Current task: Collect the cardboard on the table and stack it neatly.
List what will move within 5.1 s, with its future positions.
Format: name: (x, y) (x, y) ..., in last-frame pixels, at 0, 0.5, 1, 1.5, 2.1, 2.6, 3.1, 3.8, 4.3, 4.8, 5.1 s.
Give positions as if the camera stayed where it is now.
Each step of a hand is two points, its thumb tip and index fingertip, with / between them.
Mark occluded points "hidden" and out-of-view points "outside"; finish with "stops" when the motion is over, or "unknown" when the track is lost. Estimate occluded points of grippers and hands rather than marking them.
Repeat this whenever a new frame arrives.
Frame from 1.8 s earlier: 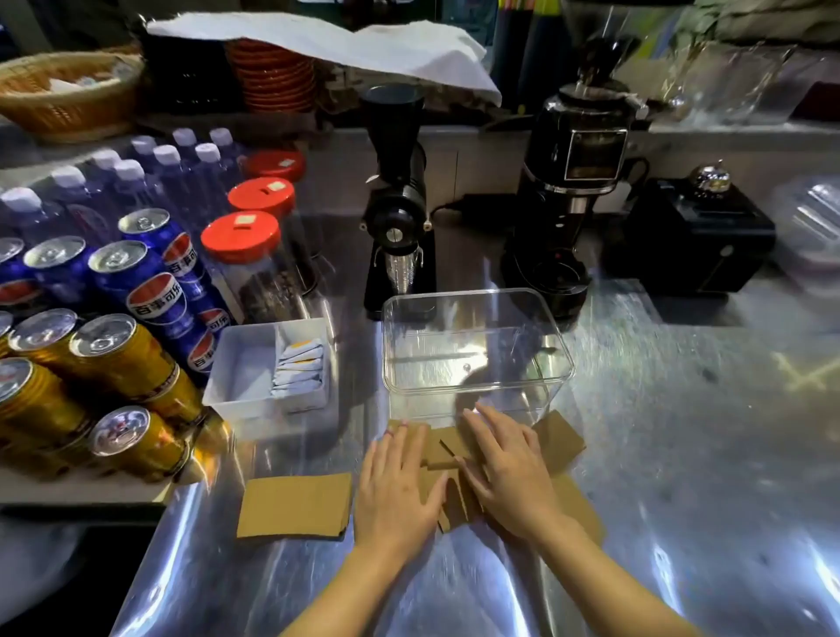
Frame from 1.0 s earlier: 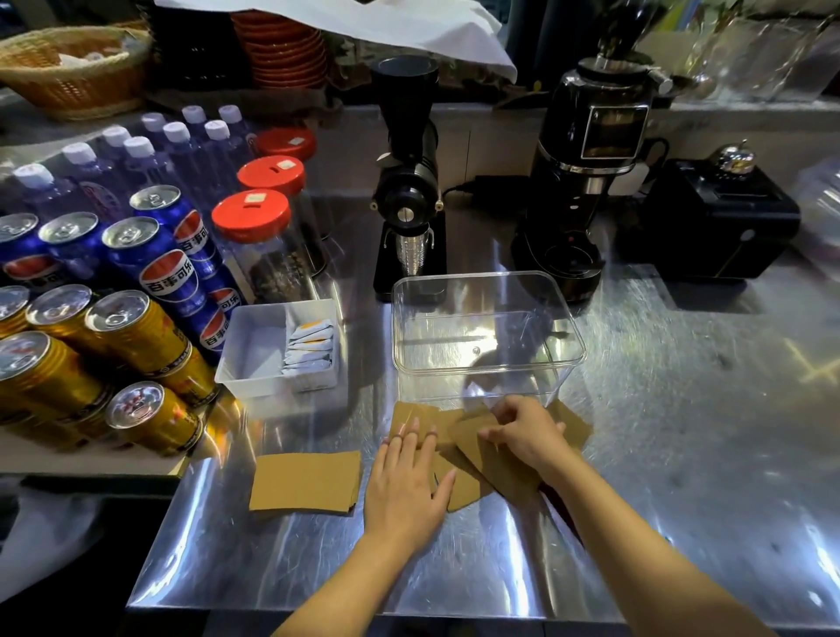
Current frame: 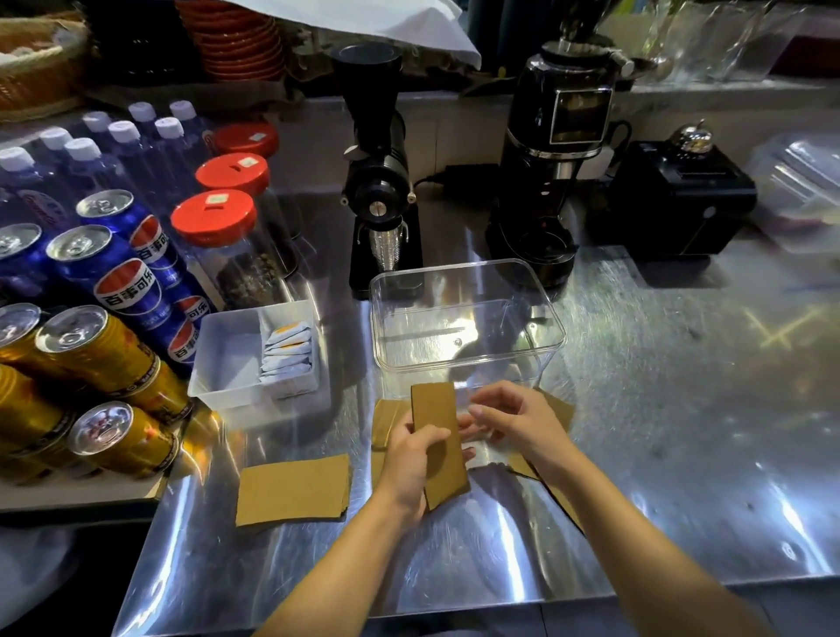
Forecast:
brown cardboard sleeve stack: (438, 443) (473, 451) (492, 460) (477, 462) (457, 459) (450, 454) (431, 448) (356, 436) (358, 429) (387, 433) (398, 444)
brown cardboard sleeve: (560, 495) (577, 488) (608, 478) (522, 455) hidden hidden hidden hidden hidden hidden hidden
brown cardboard sleeve: (549, 423) (549, 423) (549, 423) (549, 423) (539, 416) (520, 423) (447, 437) hidden hidden hidden hidden
brown cardboard sleeve: (385, 469) (385, 469) (385, 469) (385, 469) (385, 469) (385, 469) (402, 464) (427, 456) (451, 438) (458, 419) (425, 438)
left hand: (450, 430)/(465, 414) (485, 412)/(504, 419) (508, 418)/(523, 428) (508, 427)/(532, 431) (464, 418)/(482, 419) (458, 410)/(471, 414) (443, 412)/(470, 412) (359, 398)/(376, 392) (361, 389)/(377, 386) (403, 393)/(412, 395) (422, 410)/(440, 406)
right hand: (468, 408)/(469, 405) (540, 472)/(565, 431) (582, 460)/(594, 462) (491, 439)/(498, 427) (515, 439)/(566, 419) (524, 424)/(530, 423) (448, 442)/(455, 432) (395, 438)/(445, 418) (447, 401)/(451, 410) (463, 377)/(459, 391) (422, 403)/(427, 405)

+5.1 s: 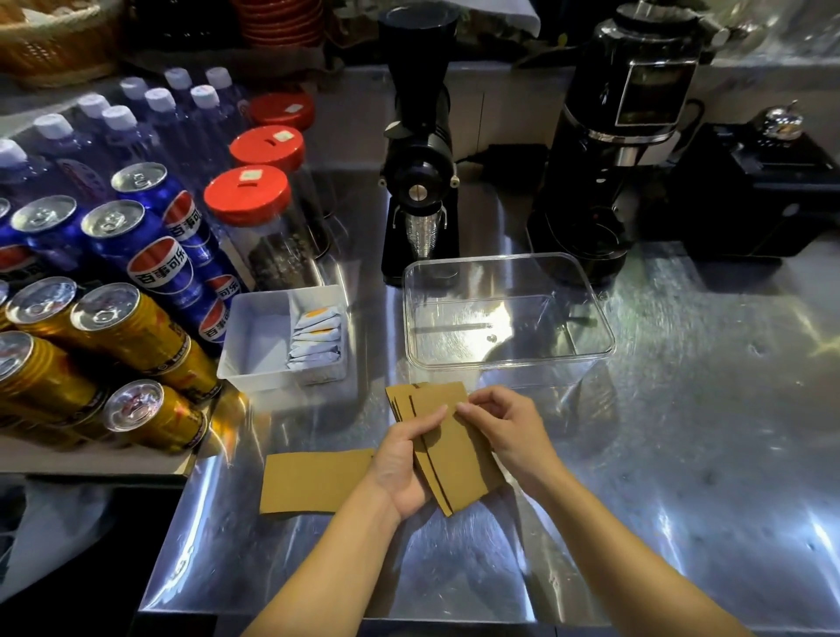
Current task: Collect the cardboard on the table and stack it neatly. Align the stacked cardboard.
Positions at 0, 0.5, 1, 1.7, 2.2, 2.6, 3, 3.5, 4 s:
brown cardboard sleeve stack: (427, 447) (385, 450) (357, 449) (453, 454) (464, 462) (455, 484) (495, 436) (500, 451) (491, 451)
brown cardboard sleeve: (430, 426) (430, 426) (431, 434) (511, 446) hidden hidden hidden hidden hidden
left hand: (454, 414)/(473, 410) (395, 416)/(410, 403) (371, 421)/(375, 398) (483, 421)/(505, 425) (492, 448)/(509, 444) (493, 496)/(500, 476) (465, 452)/(460, 442) (459, 415)/(473, 431) (461, 459)/(464, 442)
right hand: (454, 406)/(460, 408) (432, 416)/(461, 403) (424, 439)/(452, 416) (505, 428)/(508, 418) (484, 434)/(488, 414) (480, 456)/(467, 429) (531, 446)/(541, 429) (533, 426)/(524, 431) (535, 426)/(528, 442)

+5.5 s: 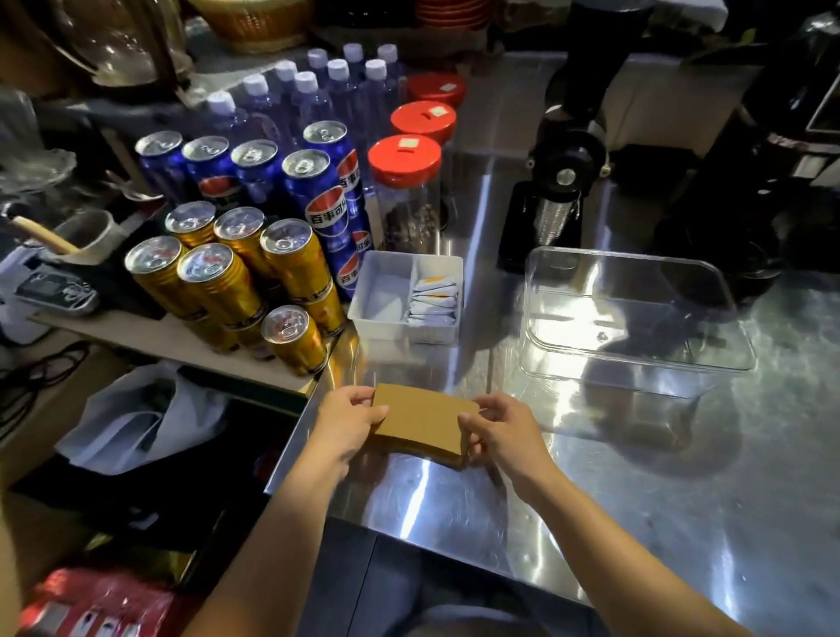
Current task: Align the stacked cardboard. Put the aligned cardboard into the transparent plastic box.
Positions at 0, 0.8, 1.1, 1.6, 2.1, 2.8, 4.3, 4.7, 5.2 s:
brown cardboard sleeve stack: (421, 419) (427, 433) (473, 420) (523, 427) (522, 433) (516, 435) (560, 387) (634, 283) (619, 295)
left hand: (384, 408)/(375, 389) (412, 439)/(403, 416) (459, 428)/(450, 395) (514, 441)/(499, 388) (485, 390)/(506, 399) (487, 463)/(473, 403) (516, 388)/(513, 356) (579, 279)/(589, 256) (578, 292)/(594, 296)
right hand: (461, 417)/(467, 405) (447, 446)/(453, 439) (492, 442)/(507, 419) (536, 455)/(558, 415) (563, 405)/(547, 420) (567, 414)/(548, 430) (604, 412)/(612, 379) (682, 299)/(689, 267) (653, 301)/(647, 305)

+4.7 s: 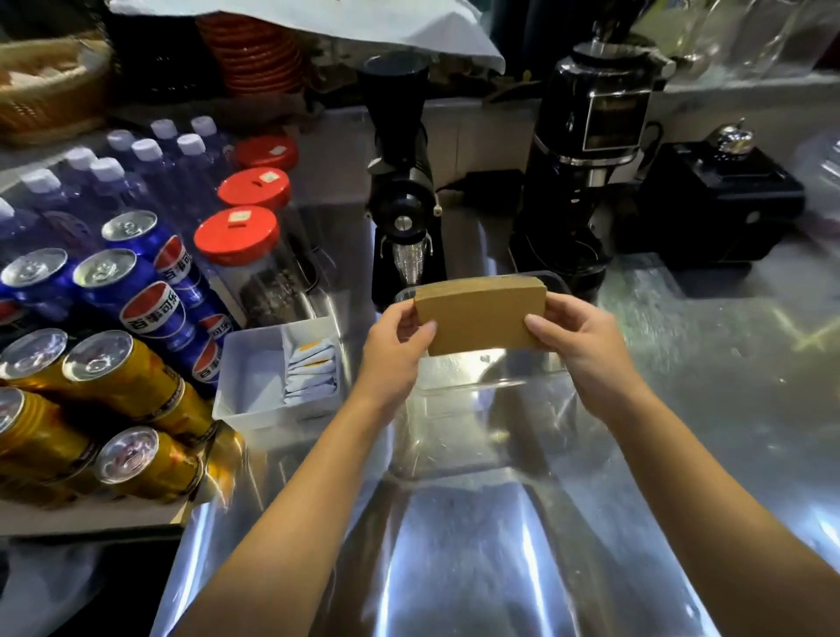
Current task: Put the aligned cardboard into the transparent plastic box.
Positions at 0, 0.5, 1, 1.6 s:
left hand: (433, 322)/(436, 299) (450, 324)/(463, 326) (450, 325)/(454, 335) (448, 307)/(431, 311)
right hand: (524, 320)/(520, 291) (516, 315)/(512, 319) (504, 319)/(507, 320) (508, 301)/(512, 311)

